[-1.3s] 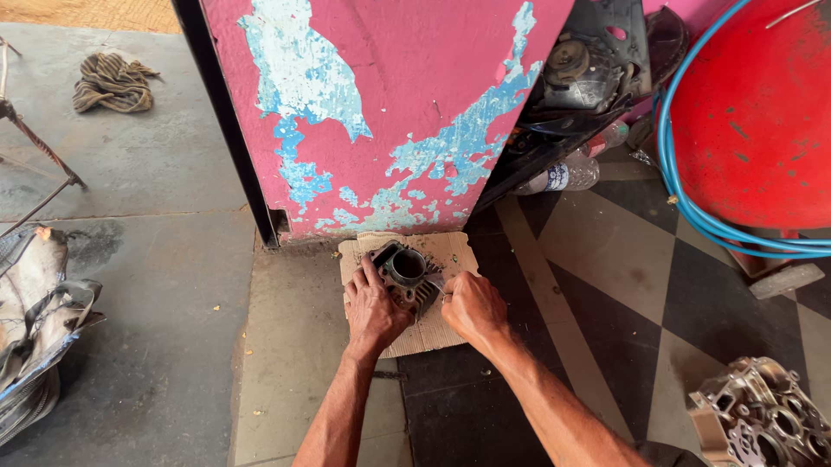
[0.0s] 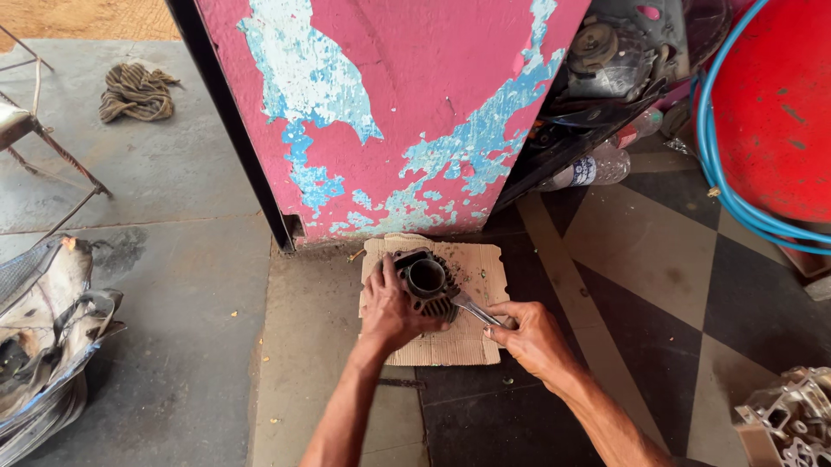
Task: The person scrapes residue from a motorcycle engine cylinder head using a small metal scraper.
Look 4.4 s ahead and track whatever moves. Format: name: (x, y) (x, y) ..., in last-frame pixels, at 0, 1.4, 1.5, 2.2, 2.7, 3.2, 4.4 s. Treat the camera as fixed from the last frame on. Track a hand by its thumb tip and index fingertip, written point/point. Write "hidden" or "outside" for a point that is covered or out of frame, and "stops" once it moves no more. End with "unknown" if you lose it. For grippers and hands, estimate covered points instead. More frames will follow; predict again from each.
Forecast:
small metal scraper: (476, 311) (480, 304) (480, 310) (463, 305) (463, 306) (475, 308) (468, 296)
left hand: (442, 332)/(382, 254) (447, 320)/(388, 256) (451, 315)/(388, 254) (446, 320)/(386, 255) (447, 318)/(386, 255) (448, 317)/(385, 255) (458, 313)/(380, 275)
right hand: (489, 333)/(484, 312) (492, 321)/(484, 304) (492, 327)/(487, 313) (472, 313)/(467, 304) (470, 316)/(467, 304) (488, 321)/(486, 311) (484, 309)/(480, 296)

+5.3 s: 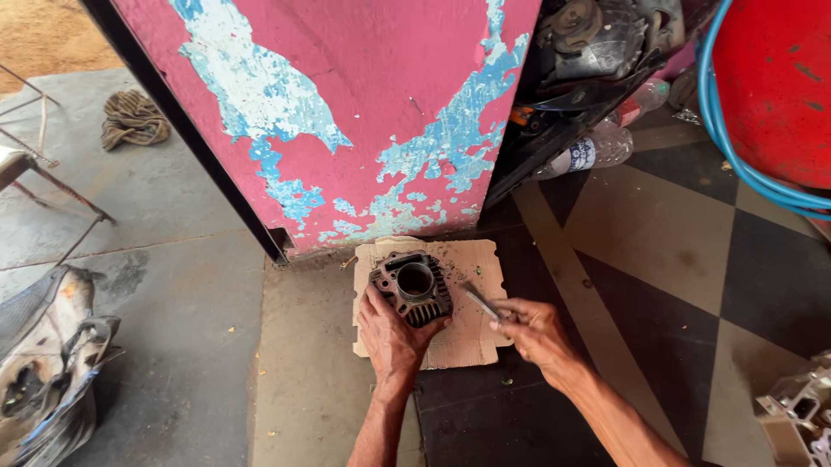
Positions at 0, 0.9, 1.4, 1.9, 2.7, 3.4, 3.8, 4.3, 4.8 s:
small metal scraper: (484, 305) (461, 294) (464, 288) (461, 296) (483, 304) (463, 302) (457, 298) (451, 294) (464, 309)
left hand: (446, 322)/(369, 283) (455, 309)/(368, 290) (452, 316)/(369, 289) (453, 311)/(370, 290) (450, 319)/(368, 288) (441, 333)/(375, 265) (439, 333)/(375, 264) (436, 321)/(379, 271) (443, 316)/(371, 274)
right hand: (496, 328)/(491, 310) (486, 304)/(481, 295) (480, 297)/(474, 284) (473, 306)/(469, 299) (495, 320)/(489, 310) (475, 314)/(473, 306) (472, 309)/(469, 303) (455, 306)/(459, 299) (473, 324)/(470, 312)

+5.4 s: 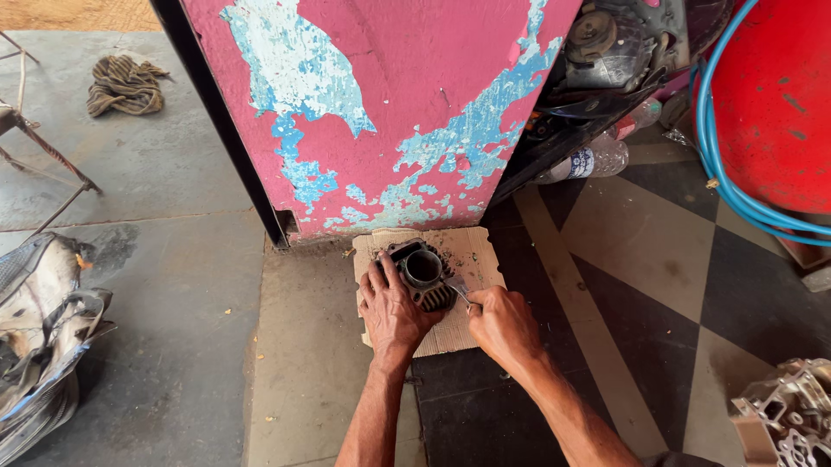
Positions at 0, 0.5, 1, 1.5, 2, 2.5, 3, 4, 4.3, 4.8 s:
small metal scraper: (464, 294) (459, 283) (458, 271) (474, 292) (464, 289) (461, 285) (459, 284) (458, 279) (464, 288) (465, 295)

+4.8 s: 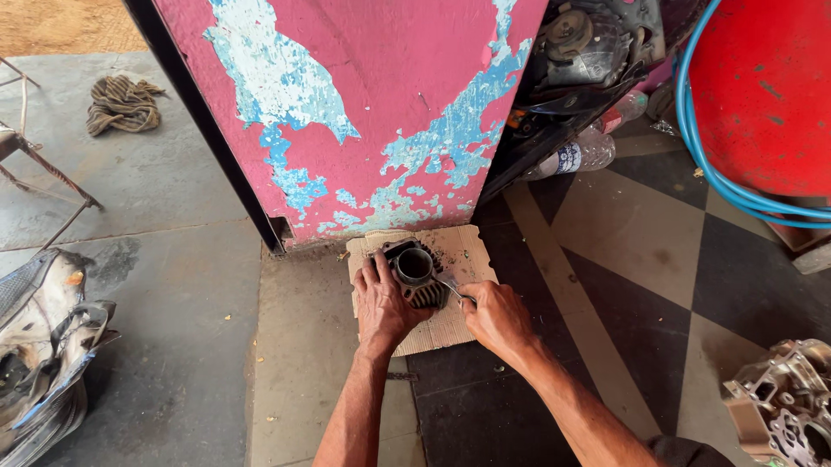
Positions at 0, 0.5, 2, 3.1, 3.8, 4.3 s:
small metal scraper: (454, 289) (454, 289) (474, 286) (451, 307) (442, 303) (448, 299)
left hand: (433, 313)/(380, 251) (434, 313)/(378, 252) (408, 329)/(388, 240) (440, 314)/(367, 271) stops
right hand: (462, 300)/(461, 290) (466, 305)/(464, 295) (478, 301)/(478, 283) (467, 320)/(462, 309) (455, 316)/(450, 306) (464, 313)/(458, 302)

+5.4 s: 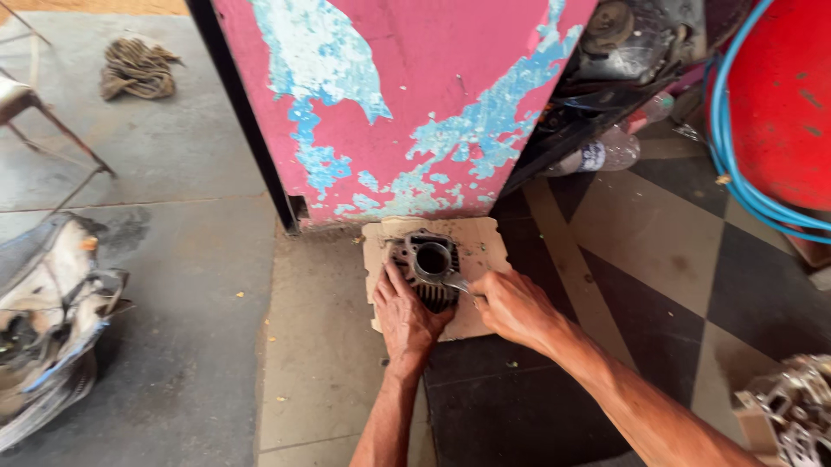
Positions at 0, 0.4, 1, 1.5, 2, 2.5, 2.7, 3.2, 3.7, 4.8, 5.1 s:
small metal scraper: (465, 287) (468, 292) (467, 292) (459, 279) (463, 275) (476, 295) (473, 293) (463, 284) (478, 296) stops
left hand: (453, 307)/(384, 259) (453, 306)/(385, 258) (463, 303)/(386, 257) (461, 289)/(383, 253) (465, 293)/(385, 259) (467, 299)/(389, 258) (470, 297)/(389, 257) (464, 297)/(390, 258) stops
right hand: (477, 300)/(474, 288) (482, 305)/(477, 291) (474, 307)/(474, 295) (473, 297)/(468, 286) (462, 274)/(465, 263) (479, 306)/(480, 294) (481, 306)/(481, 296) (479, 304)/(471, 292) (489, 308)/(483, 297) (480, 312)/(481, 292) (476, 310)/(472, 289)

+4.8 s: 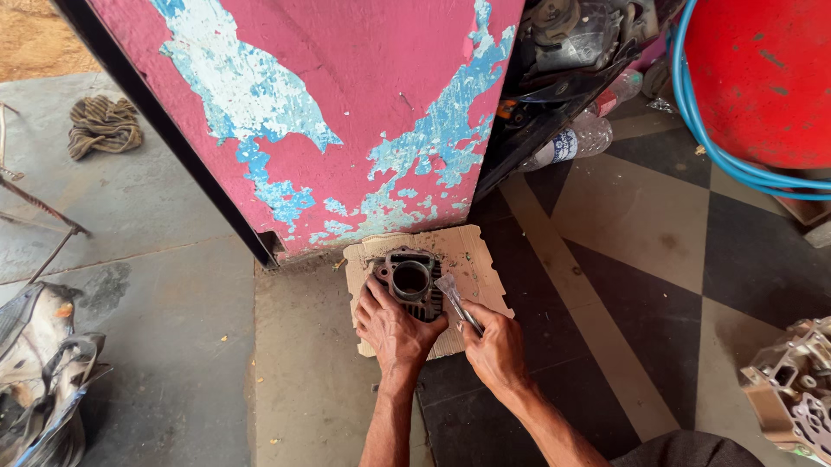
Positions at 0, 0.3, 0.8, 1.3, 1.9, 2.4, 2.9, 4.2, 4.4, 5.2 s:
small metal scraper: (460, 307) (456, 303) (460, 303) (467, 303) (455, 304) (456, 305) (466, 305) (457, 289) (477, 287) (445, 299)
right hand: (462, 323)/(461, 302) (459, 321)/(454, 299) (460, 317)/(459, 294) (472, 321)/(469, 298) (459, 327)/(456, 307) (459, 326)/(459, 304) (474, 325)/(468, 306) (481, 297)/(467, 288) (482, 299)/(477, 287) (461, 314)/(455, 315)

